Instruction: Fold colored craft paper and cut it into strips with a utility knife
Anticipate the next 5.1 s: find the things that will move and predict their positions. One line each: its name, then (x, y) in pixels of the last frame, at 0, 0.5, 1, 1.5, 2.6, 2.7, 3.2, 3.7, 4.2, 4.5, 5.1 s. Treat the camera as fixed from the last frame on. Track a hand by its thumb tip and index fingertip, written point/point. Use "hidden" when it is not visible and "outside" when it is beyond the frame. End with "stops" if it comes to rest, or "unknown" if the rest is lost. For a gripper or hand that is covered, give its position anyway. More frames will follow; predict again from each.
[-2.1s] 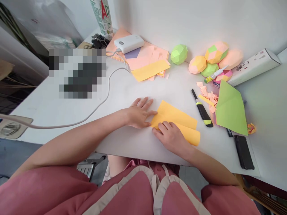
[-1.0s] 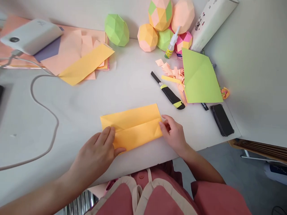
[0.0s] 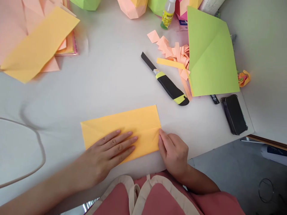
large orange paper sheet: (122, 134) (122, 134) (122, 134) (123, 133) (127, 133) (126, 134) (126, 135) (126, 137) (128, 138) (127, 140) (128, 137)
left hand: (116, 155)/(139, 147) (120, 157)/(139, 145) (122, 157)/(138, 148) (134, 154)/(143, 141) (136, 153)/(147, 139) (136, 153)/(147, 138) (136, 153)/(146, 138) (129, 155)/(136, 136) (114, 158)/(121, 130) (113, 159)/(122, 131) (113, 161)/(120, 129)
right hand: (162, 137)/(159, 130) (163, 137)/(158, 128) (163, 137)/(158, 129) (163, 136)/(159, 129) (163, 135)/(161, 126) (159, 137)/(160, 127) (166, 142)/(174, 126) (153, 150)/(150, 151) (124, 163)/(132, 166) (117, 168)/(122, 168) (155, 154)/(160, 155)

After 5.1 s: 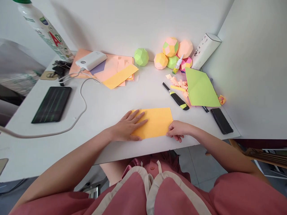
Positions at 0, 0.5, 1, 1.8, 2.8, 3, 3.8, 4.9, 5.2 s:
large orange paper sheet: (152, 124) (158, 123) (159, 121) (158, 120) (137, 121) (136, 120) (136, 120) (136, 122) (139, 121)
black and lime utility knife: (177, 98) (177, 98) (177, 98) (177, 98) (173, 110) (171, 134) (174, 140) (176, 136) (176, 138)
left hand: (142, 138)/(147, 120) (146, 137)/(150, 121) (142, 135)/(153, 123) (143, 134)/(152, 121) (147, 129)/(146, 112) (146, 129)/(146, 112) (146, 129)/(146, 112) (158, 127)/(153, 112) (160, 130)/(156, 112)
right hand: (169, 137)/(172, 137) (179, 123)/(182, 126) (149, 134)/(156, 136) (176, 133)/(182, 134) (180, 116)/(174, 111) (183, 139)/(175, 135) (188, 148)/(178, 143) stops

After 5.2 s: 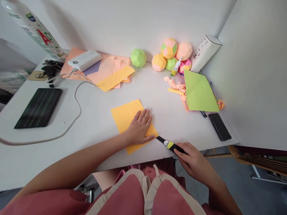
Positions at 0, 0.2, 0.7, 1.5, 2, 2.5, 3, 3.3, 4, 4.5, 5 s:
black and lime utility knife: (171, 146) (170, 143) (168, 138) (168, 135) (164, 131) (161, 127) (162, 126) (157, 123) (159, 118) (155, 112) (155, 110)
left hand: (156, 136)/(152, 116) (156, 138)/(152, 116) (155, 138)/(151, 116) (153, 129)/(150, 115) (153, 130)/(148, 111) (153, 130)/(148, 111) (148, 121)/(146, 109) (149, 123)/(143, 106) (150, 123)/(142, 105) stops
right hand: (182, 155)/(173, 151) (182, 154)/(172, 150) (180, 148)/(171, 144) (179, 144)/(169, 140) (175, 139)/(165, 136) (172, 135)/(163, 133) (172, 133)/(163, 131) (168, 130)/(160, 127) (167, 124)/(159, 121) (165, 119)/(157, 116) (162, 115)/(155, 112)

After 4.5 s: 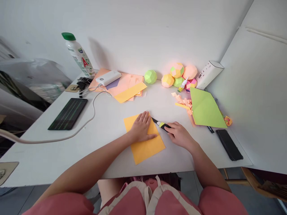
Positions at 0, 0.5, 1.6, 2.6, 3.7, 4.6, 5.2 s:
large orange paper sheet: (144, 137) (144, 138) (144, 143) (129, 154) (132, 148) (149, 147) (154, 136)
orange paper strip with diagonal crease: hidden hidden hidden (138, 153) (118, 93) stops
black and lime utility knife: (162, 125) (162, 122) (163, 125) (165, 128) (163, 128) (182, 121) (182, 121)
left hand: (157, 135)/(150, 117) (157, 135)/(150, 116) (144, 118)/(141, 106) (140, 131)/(142, 124) (121, 104)/(123, 103) (155, 165)/(159, 154) (155, 177)/(158, 146)
right hand: (171, 132)/(164, 129) (169, 128)/(162, 125) (172, 130)/(165, 128) (175, 131)/(168, 131) (172, 132)/(166, 131) (171, 128)/(167, 124) (159, 148)/(159, 133)

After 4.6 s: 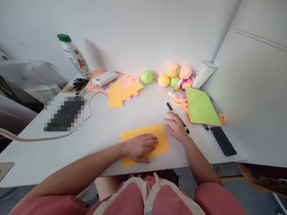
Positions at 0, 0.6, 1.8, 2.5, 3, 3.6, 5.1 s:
large orange paper sheet: (145, 145) (151, 133) (148, 137) stops
left hand: (151, 161)/(155, 150) (152, 172)/(154, 143) (146, 136)/(141, 139) (152, 157)/(152, 141) (151, 157)/(151, 139) (151, 155)/(151, 139) (151, 159)/(150, 139)
right hand: (166, 125)/(163, 121) (156, 145)/(155, 130) (157, 132)/(156, 135) (156, 130)/(150, 130) (157, 130)/(149, 130) (157, 130)/(145, 126) (157, 130)/(147, 129)

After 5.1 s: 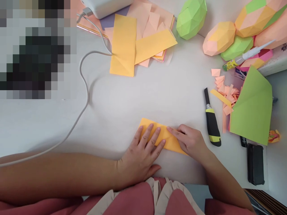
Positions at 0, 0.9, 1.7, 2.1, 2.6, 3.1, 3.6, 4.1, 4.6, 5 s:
large orange paper sheet: (163, 136) (163, 136) (165, 142) (161, 142) stops
left hand: (161, 167)/(166, 140) (158, 142)/(155, 137) (150, 137)/(156, 137) (152, 144)/(164, 143) (154, 148)/(173, 145) (155, 146)/(172, 145) (157, 146)/(173, 146) (157, 145)/(172, 147) stops
right hand: (180, 133)/(166, 127) (179, 133)/(167, 128) (195, 146)/(195, 140) (192, 147)/(190, 142) (193, 148)/(191, 140) (194, 148)/(191, 139) (195, 148)/(191, 139) stops

